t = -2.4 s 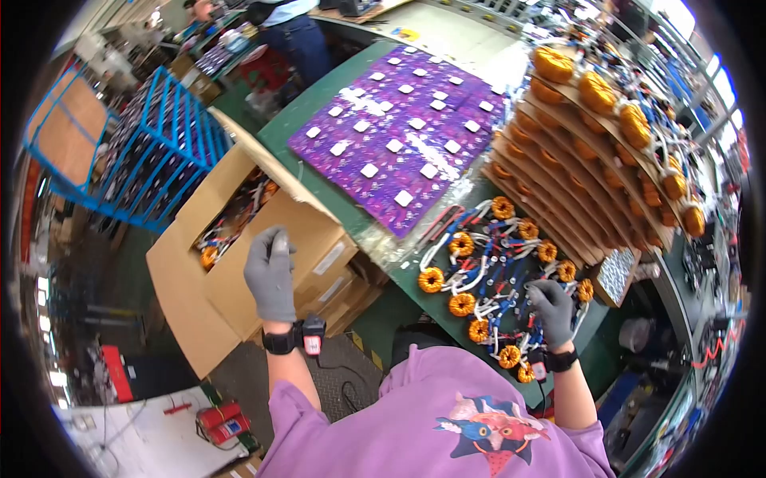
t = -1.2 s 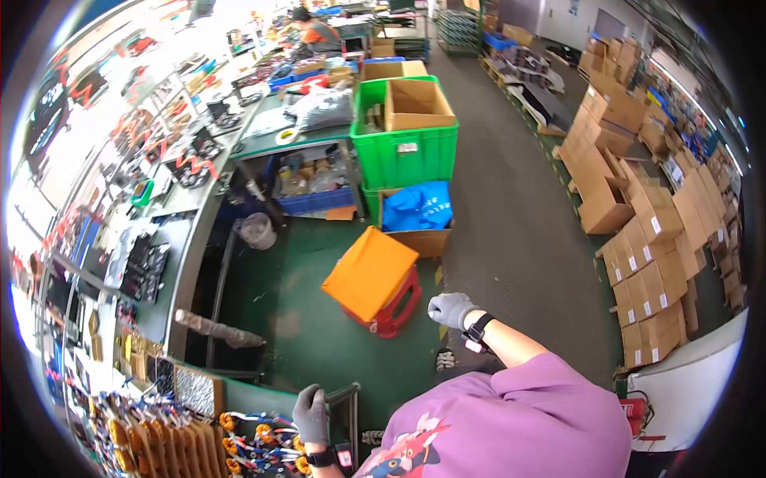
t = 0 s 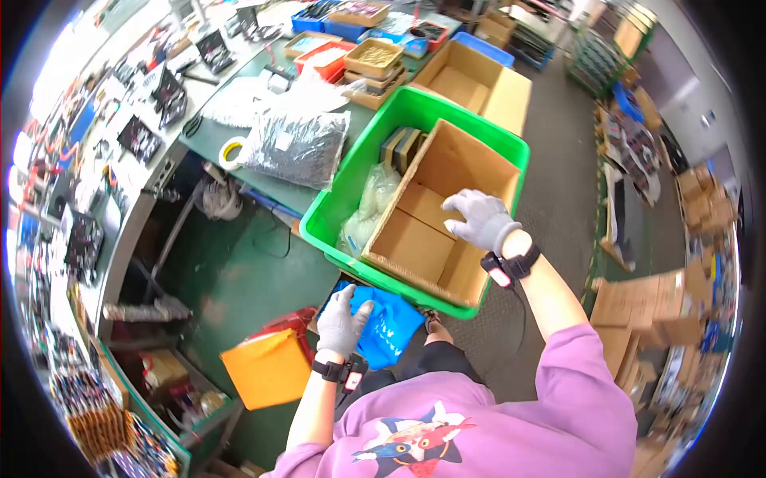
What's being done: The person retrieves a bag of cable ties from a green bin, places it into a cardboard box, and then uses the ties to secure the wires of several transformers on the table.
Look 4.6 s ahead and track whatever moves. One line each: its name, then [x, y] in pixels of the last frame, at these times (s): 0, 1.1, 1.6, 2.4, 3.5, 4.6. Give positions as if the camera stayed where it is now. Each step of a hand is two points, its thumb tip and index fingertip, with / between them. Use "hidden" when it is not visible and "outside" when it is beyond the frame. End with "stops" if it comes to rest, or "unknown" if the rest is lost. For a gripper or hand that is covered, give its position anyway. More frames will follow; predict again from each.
small empty cardboard box: [440, 215] [406, 230] [415, 225] [413, 218] [403, 230] [440, 242]
crumpled clear plastic bag: [369, 209] [365, 200] [345, 218] [344, 227] stops
left hand: [372, 304]/[352, 286] [407, 265]/[367, 262] [401, 263]/[363, 259] [415, 261]/[376, 253] [412, 263]/[377, 258] [394, 309]/[379, 293]
right hand: [452, 224]/[451, 208] [372, 240]/[370, 240] [368, 209]/[367, 214] [366, 213]/[361, 217] [370, 206]/[370, 206] [432, 135]/[410, 130]

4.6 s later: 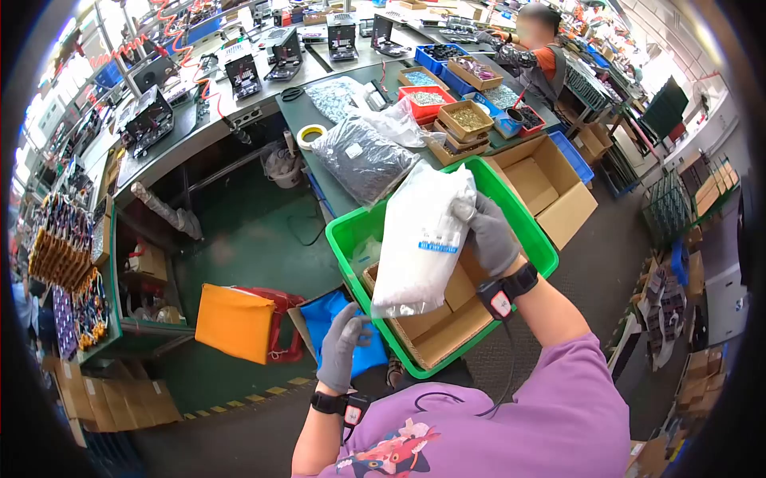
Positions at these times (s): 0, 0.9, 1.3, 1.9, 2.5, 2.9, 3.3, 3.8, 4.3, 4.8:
bag of white cable ties: [421, 243] [136, 450] [121, 463] [69, 400] hidden [65, 361] [64, 356] [58, 359] [66, 392] [63, 389]
red and black utility knife: hidden hidden hidden hidden [80, 328] [80, 328] [80, 328] [80, 328] [77, 336] [55, 372]
left hand: [355, 322]/[354, 307] [149, 474]/[147, 460] outside/[131, 476] unknown
right hand: [457, 203]/[445, 192] [105, 416]/[109, 414] [96, 429]/[100, 428] [58, 367]/[63, 371] [45, 352]/[45, 351] [63, 349]/[65, 347] [67, 358]/[66, 356] [70, 327]/[71, 327] [76, 333]/[75, 331] [57, 373]/[54, 370]

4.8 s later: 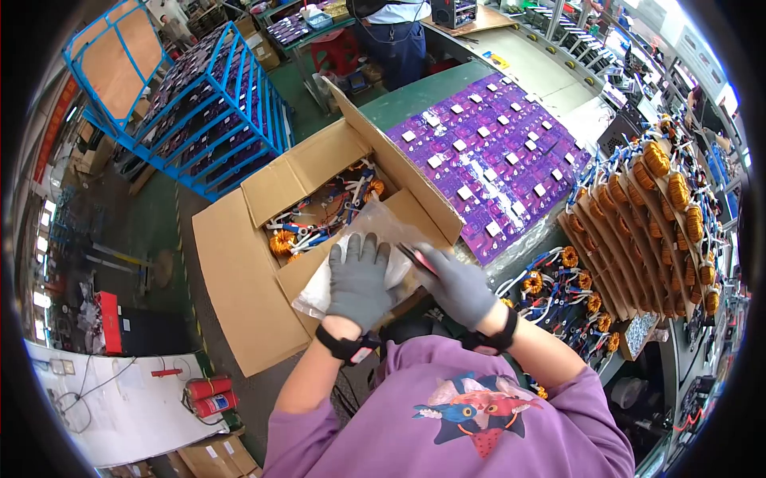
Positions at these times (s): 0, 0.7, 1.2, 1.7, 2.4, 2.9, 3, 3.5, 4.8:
bag of white cable ties: [359, 257] [328, 278] [377, 267] [378, 269] [334, 211] [355, 211] [346, 214] [340, 213] [354, 220]
red and black utility knife: [416, 259] [383, 226] hidden hidden hidden hidden hidden hidden [518, 245]
left hand: [395, 286]/[381, 243] [384, 258]/[374, 229] [385, 255]/[378, 236] [382, 253]/[380, 247] [308, 195]/[294, 192] [330, 217]/[322, 203] [342, 221]/[329, 207] [362, 236]/[330, 211] [437, 279]/[444, 300]
right hand: [420, 275]/[421, 251] [399, 244]/[399, 232] [515, 287]/[512, 281] [440, 287]/[443, 263] [362, 208]/[360, 217] [402, 212]/[404, 198] [391, 233]/[391, 217] [380, 233]/[375, 227] [464, 274]/[448, 272]

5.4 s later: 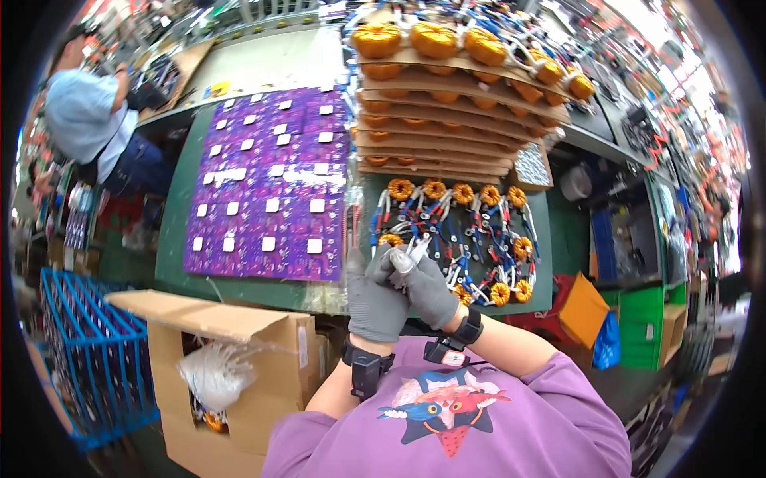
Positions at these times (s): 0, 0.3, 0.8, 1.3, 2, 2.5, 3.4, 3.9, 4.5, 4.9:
bunch of white cable ties: [414, 252] [445, 264] [538, 259] [520, 249] [432, 191] [435, 186] [415, 181] [399, 178] [396, 187] [397, 185]
copper toroidal transformer with wires: [401, 189] [401, 189] [401, 189] [401, 189] [394, 202] [394, 197] [392, 195] [388, 195] stops
left hand: [362, 257]/[394, 253] [426, 246]/[438, 244] [484, 264]/[488, 261] [425, 236]/[425, 227] [405, 221]/[404, 216] [401, 208]/[393, 196] [393, 200]/[384, 188] [389, 204]/[381, 195] [383, 203]/[379, 197] [390, 208]/[386, 207]
right hand: [401, 247]/[384, 266] [442, 269]/[435, 289] [529, 265]/[519, 274] [513, 262]/[501, 269] [428, 198]/[428, 200] [426, 194]/[425, 194] [407, 192]/[408, 192] [395, 190]/[398, 191] [390, 196]/[394, 195] [388, 196]/[393, 194]

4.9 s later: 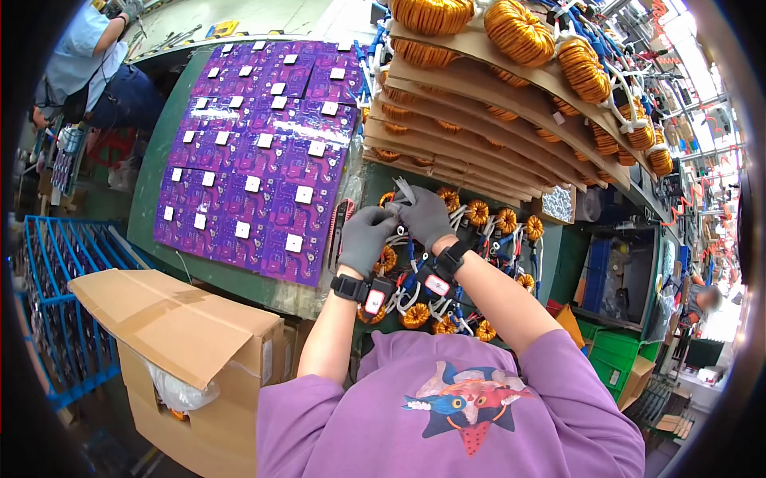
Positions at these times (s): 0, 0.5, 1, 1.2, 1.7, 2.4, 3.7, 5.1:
bunch of white cable ties: [406, 192] [417, 186] [413, 188] [408, 196] [487, 216] [498, 255] [480, 244] [474, 246]
copper toroidal transformer with wires: [446, 200] [446, 200] [446, 200] [446, 200] [446, 200] [424, 226] [418, 236] [419, 232]
left hand: [391, 219]/[387, 215] [389, 215]/[391, 208] [389, 210]/[382, 200] [392, 210]/[383, 189] [415, 230]/[417, 224] [441, 267]/[452, 252] [446, 260]/[442, 241] [451, 260]/[444, 253]
right hand: [392, 205]/[399, 201] [397, 195]/[397, 199] [394, 201]/[396, 200] [390, 209]/[391, 207] [480, 222]/[476, 215] [496, 261]/[486, 265] [463, 254]/[460, 254] [451, 247]/[451, 244]

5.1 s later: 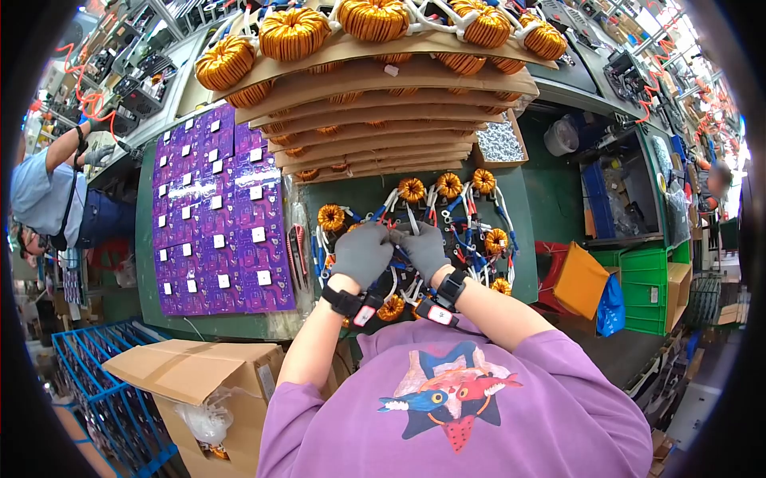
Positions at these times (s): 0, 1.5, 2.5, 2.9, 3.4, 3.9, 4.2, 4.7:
bunch of white cable ties: [414, 222] [423, 223] [422, 223] [417, 224] [409, 228] [456, 221] [453, 230] [446, 244]
copper toroidal transformer with wires: [357, 229] hidden hidden hidden [355, 233] [340, 199] [344, 194] [344, 194]
left hand: [388, 244]/[383, 240] [388, 240]/[387, 238] [384, 246]/[383, 242] [388, 243]/[385, 237] [385, 241]/[383, 221] [349, 226]/[362, 207] [337, 257]/[338, 249] [354, 254]/[354, 244]
right hand: [389, 232]/[393, 229] [402, 232]/[400, 232] [402, 235]/[398, 234] [396, 238]/[394, 233] [389, 246]/[389, 240] [438, 231]/[438, 229] [447, 239]/[447, 237] [448, 250]/[443, 248]

